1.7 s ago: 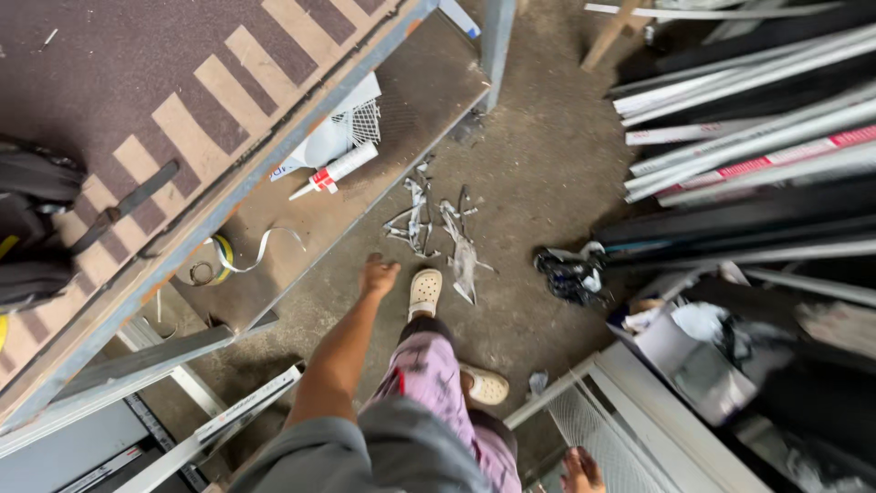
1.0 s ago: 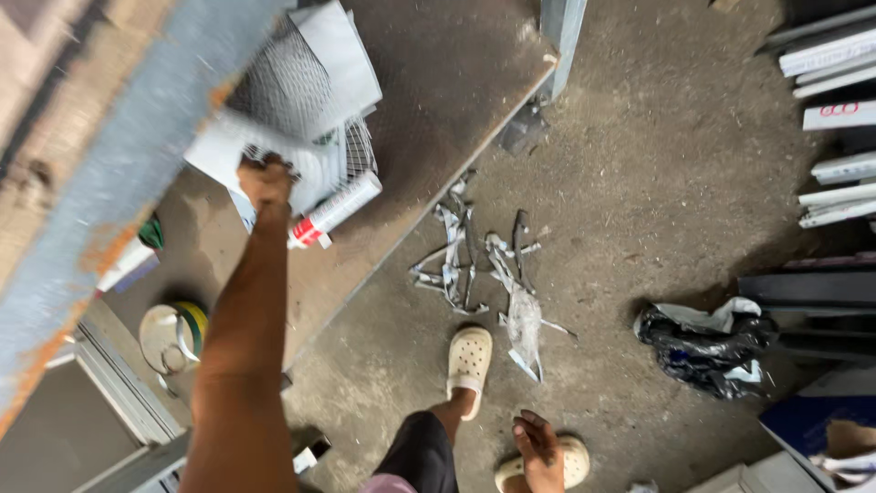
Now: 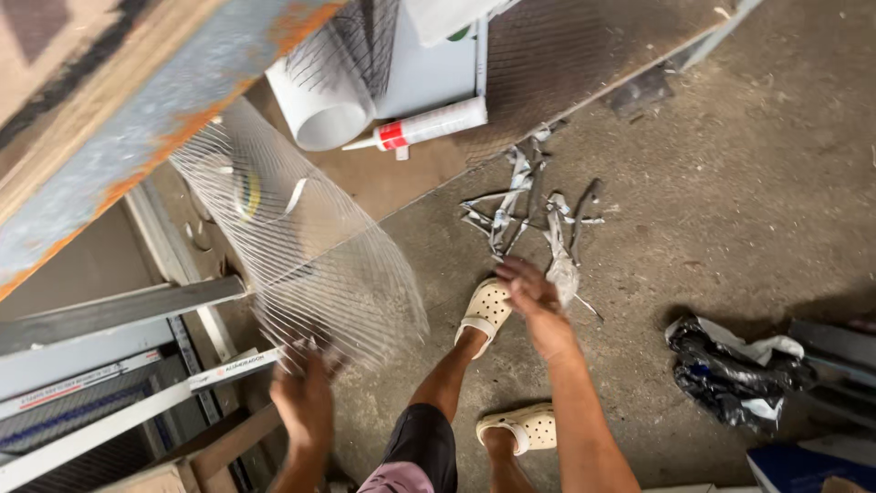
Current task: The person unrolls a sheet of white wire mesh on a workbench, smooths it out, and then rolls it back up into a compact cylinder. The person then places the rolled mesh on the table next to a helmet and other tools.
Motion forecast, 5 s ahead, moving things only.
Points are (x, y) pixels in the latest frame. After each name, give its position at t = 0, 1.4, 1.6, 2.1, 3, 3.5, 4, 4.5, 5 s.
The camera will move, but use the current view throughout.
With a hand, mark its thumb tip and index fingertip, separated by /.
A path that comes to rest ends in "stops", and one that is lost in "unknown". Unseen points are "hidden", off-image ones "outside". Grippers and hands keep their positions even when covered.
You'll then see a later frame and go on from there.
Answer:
white wire mesh sheet: (281, 212) (375, 263) (382, 286) (466, 362) outside hidden hidden hidden hidden
left hand: (318, 354)/(306, 328) (340, 228)/(328, 226) (326, 263)/(311, 252) (462, 393)/(444, 338) (726, 461)/(727, 415) outside unknown
right hand: (508, 286)/(506, 261) (606, 409)/(600, 371) (650, 429)/(639, 388) outside unknown

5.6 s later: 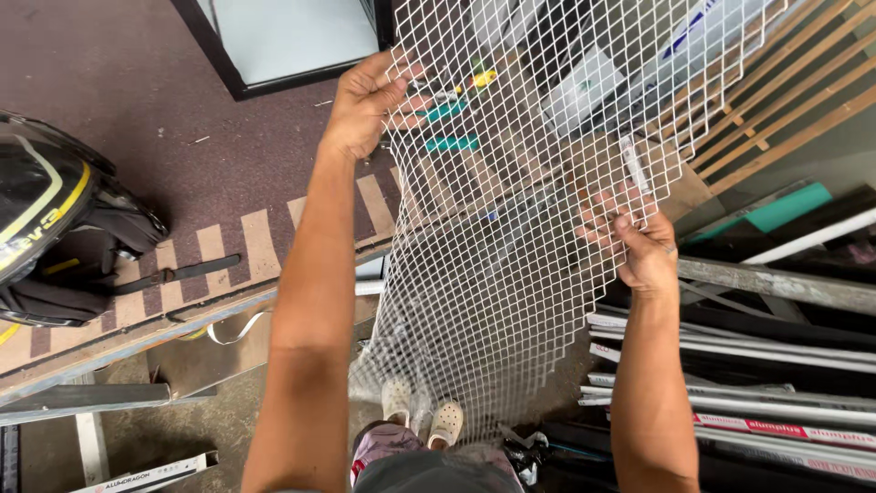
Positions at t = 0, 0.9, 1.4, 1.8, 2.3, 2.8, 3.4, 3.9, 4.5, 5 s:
white wire mesh sheet: (513, 185) (494, 170) (466, 187) (434, 204) (444, 203) (427, 206) (416, 209) (428, 211) (417, 218) (405, 223)
left hand: (405, 87)/(408, 58) (425, 171)/(411, 142) (358, 143)/(368, 146) (355, 156)/(356, 159) (358, 161)/(350, 157) (381, 171)/(361, 127) (301, 225)/(290, 221) (294, 202)/(289, 208) (283, 215)/(274, 200) (185, 275)/(186, 258)
right hand: (617, 221)/(624, 190) (559, 177)/(575, 151) (540, 211)/(552, 192) (483, 253)/(490, 241) (479, 257)/(482, 254) (488, 230)/(496, 223) (474, 243)/(499, 229) (457, 279)/(462, 262) (454, 272)/(459, 255) (471, 261)/(472, 243)

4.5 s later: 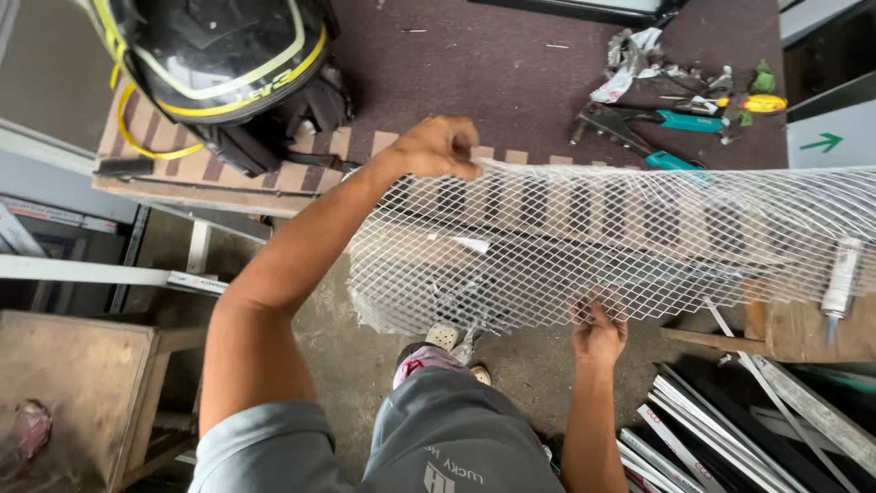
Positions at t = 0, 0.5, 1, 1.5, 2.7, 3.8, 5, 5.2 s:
white wire mesh sheet: (602, 240) (592, 243) (607, 254) (610, 257) (595, 260) (575, 250) (603, 242) (612, 243)
left hand: (478, 173)/(471, 146) (364, 190)/(367, 166) (369, 179)/(371, 170) (376, 203)/(371, 176) (366, 218)/(368, 202) (361, 215)/(372, 216) (382, 188)/(382, 197) (377, 188)/(375, 192)
right hand: (595, 304)/(611, 291) (622, 305)/(636, 290) (637, 312)/(648, 296) (638, 313)/(649, 298) (635, 313)/(654, 299) (421, 310)/(407, 240) (421, 304)/(408, 227) (416, 297)/(420, 227)

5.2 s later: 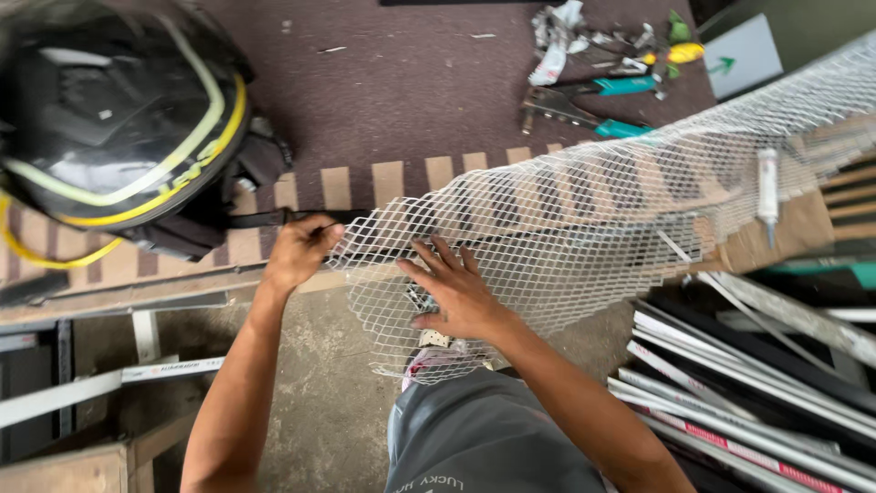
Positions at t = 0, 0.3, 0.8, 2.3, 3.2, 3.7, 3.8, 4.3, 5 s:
white wire mesh sheet: (595, 226) (579, 228) (580, 233) (760, 160) (718, 194) (666, 227) (632, 223) (597, 194) (584, 188)
left hand: (342, 230)/(340, 234) (337, 236)/(335, 234) (383, 256)/(374, 227) (532, 199)/(537, 193) (631, 302)/(534, 259) (530, 298)/(497, 296) (514, 304)/(490, 299) (481, 295)/(486, 292) (509, 300)/(502, 299)
right hand: (417, 331)/(401, 260) (640, 279)/(728, 279) (605, 308)/(631, 273) outside outside/(873, 181) (728, 153)/(695, 147) (690, 129)/(663, 127) (632, 117)/(622, 85) (667, 115)/(655, 61)

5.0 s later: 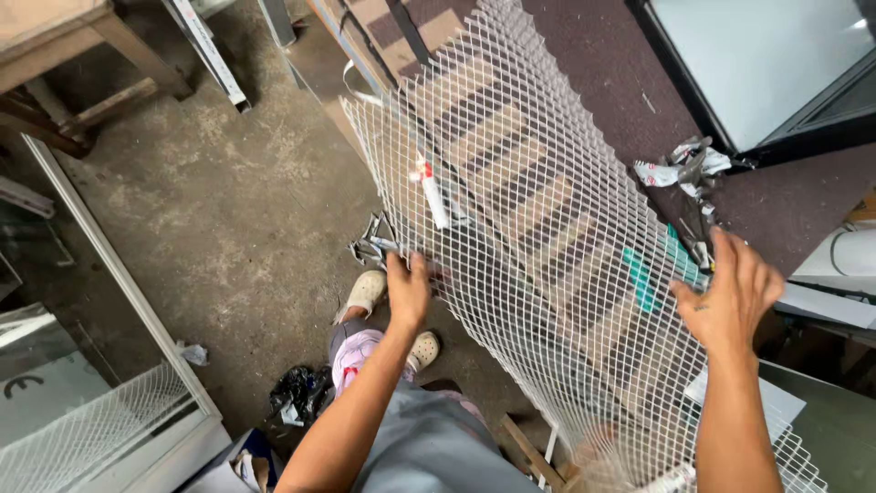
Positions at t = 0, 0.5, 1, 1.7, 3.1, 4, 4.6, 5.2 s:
white wire mesh sheet: (561, 267) (515, 250) (483, 231) (557, 216) (507, 231) (452, 252) (431, 240) (411, 250)
left hand: (418, 259)/(416, 256) (417, 286)/(410, 268) (362, 162)/(302, 138) (412, 163)/(412, 166) (349, 178)/(354, 183) (349, 165)/(353, 174) (257, 192)/(261, 192) (211, 235)/(277, 242)
right hand: (673, 283)/(716, 231) (530, 140)/(552, 102) (523, 117)/(519, 99) (625, 75)/(631, 66) (541, 73)/(549, 54) (479, 125)/(485, 99) (478, 119)/(492, 94) unknown

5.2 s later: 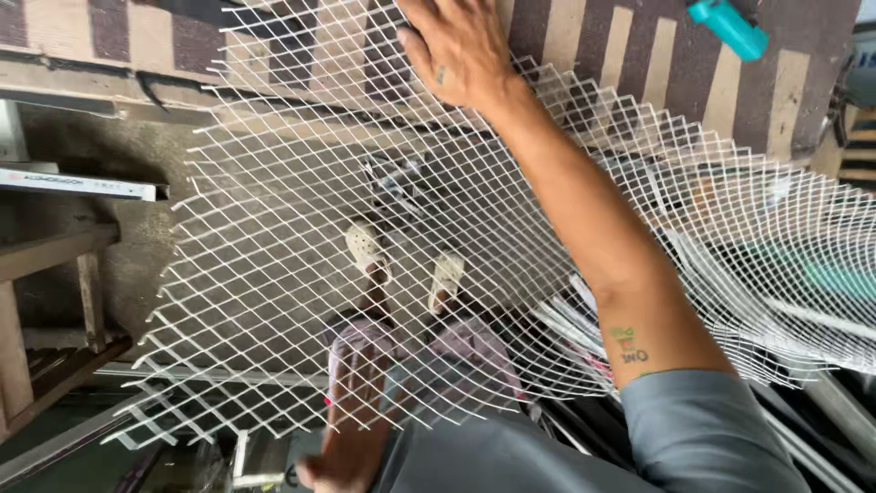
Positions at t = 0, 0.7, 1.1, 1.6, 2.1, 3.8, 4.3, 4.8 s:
white wire mesh sheet: (479, 240) (494, 225) (485, 179) (572, 104) (584, 84) (640, 107) (674, 96) (698, 110)
left hand: (341, 425)/(371, 346) (490, 349)/(475, 317) (454, 312)/(457, 294) (449, 209)/(452, 206) (462, 188)/(469, 185) (663, 232)/(634, 209) (637, 219)/(608, 204) (822, 153)/outside

